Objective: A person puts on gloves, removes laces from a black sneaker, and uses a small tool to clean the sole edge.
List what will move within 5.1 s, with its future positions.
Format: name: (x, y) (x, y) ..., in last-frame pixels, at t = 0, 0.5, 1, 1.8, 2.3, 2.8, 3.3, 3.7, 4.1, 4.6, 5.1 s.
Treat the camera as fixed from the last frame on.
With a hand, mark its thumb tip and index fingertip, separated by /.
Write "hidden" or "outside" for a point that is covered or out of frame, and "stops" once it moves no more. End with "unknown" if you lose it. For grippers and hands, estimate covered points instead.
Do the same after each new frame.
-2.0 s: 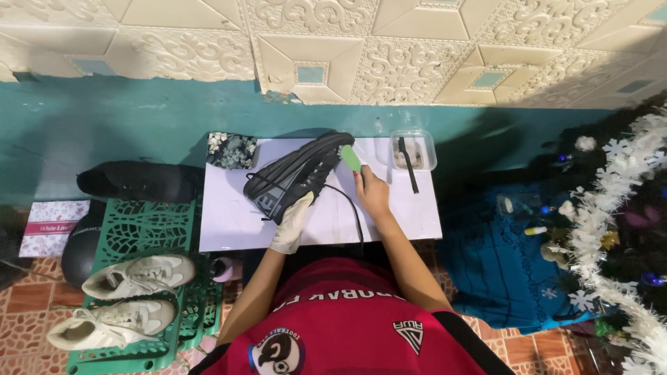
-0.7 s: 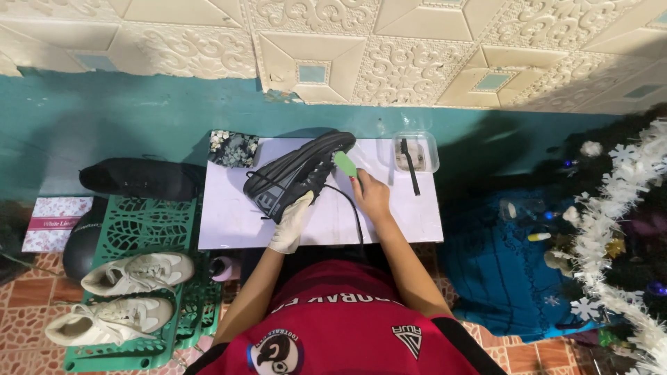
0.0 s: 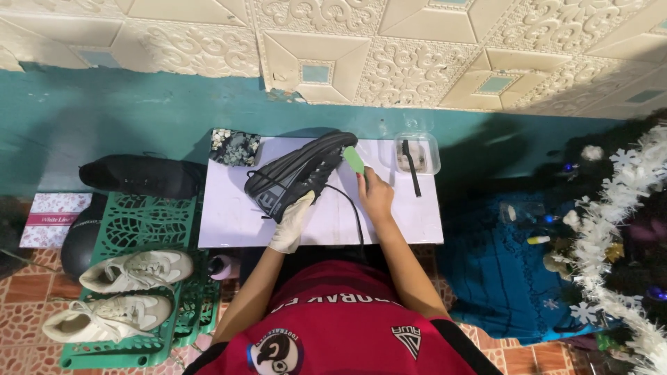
left hand: (309, 207)/(314, 194) (310, 208)/(313, 194) (311, 208)/(314, 194) (310, 207)/(314, 193) (311, 208)/(316, 193) (311, 208)/(316, 193) (313, 207)/(319, 193) (327, 201)/(311, 186) stops
right hand: (357, 175)/(360, 170) (357, 173)/(365, 172) (360, 173)/(367, 168) (364, 174)/(369, 172) (366, 172)/(370, 170) (366, 172)/(370, 167) (370, 170)/(372, 156) (369, 169)/(370, 159) (364, 175)/(366, 164) stops

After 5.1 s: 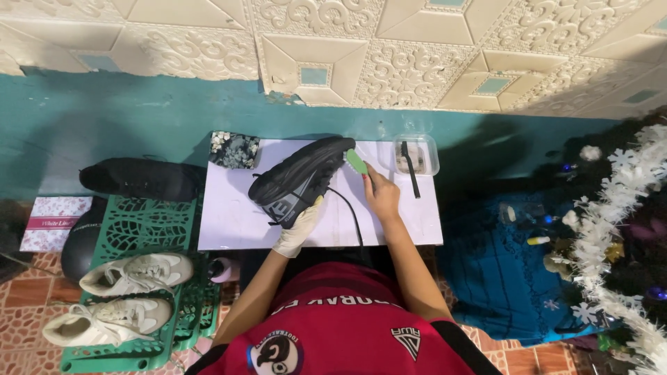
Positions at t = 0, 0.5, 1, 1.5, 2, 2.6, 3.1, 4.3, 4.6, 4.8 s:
left hand: (331, 203)/(316, 192) (329, 202)/(317, 195) (323, 203)/(320, 195) (311, 205)/(317, 195) (320, 205)/(314, 192) (313, 208)/(316, 194) stops

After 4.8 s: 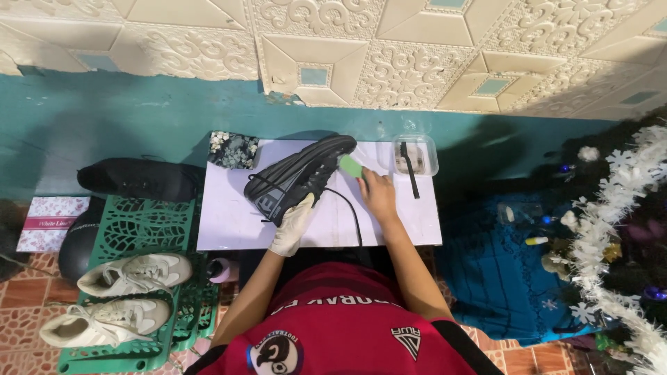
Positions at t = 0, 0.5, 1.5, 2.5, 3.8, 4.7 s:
left hand: (313, 208)/(315, 194) (304, 210)/(308, 193) (297, 200)/(299, 191) (303, 208)/(306, 192) (300, 205)/(301, 189) (302, 204)/(302, 186)

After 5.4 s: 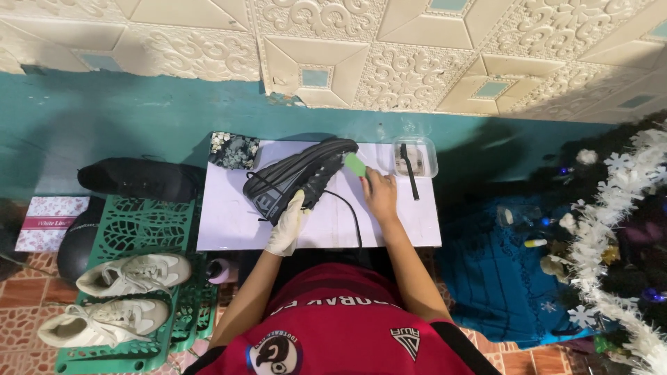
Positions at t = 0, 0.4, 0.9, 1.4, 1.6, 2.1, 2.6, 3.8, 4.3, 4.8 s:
green cleaning brush: (357, 168) (354, 170) (359, 168) (356, 168) (352, 173) (355, 169) (361, 165) (359, 167) (371, 161) (362, 165)

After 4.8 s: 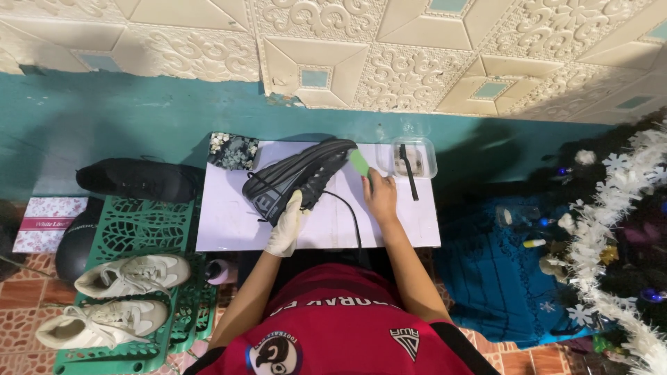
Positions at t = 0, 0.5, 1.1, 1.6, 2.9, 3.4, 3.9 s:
green cleaning brush: (361, 166) (354, 171) (353, 171) stops
left hand: (297, 194)/(299, 187) (318, 206)/(299, 195) (320, 202)/(299, 195) (325, 200)/(305, 193) (323, 201)/(308, 194) (319, 203)/(305, 197) (292, 204)/(301, 191)

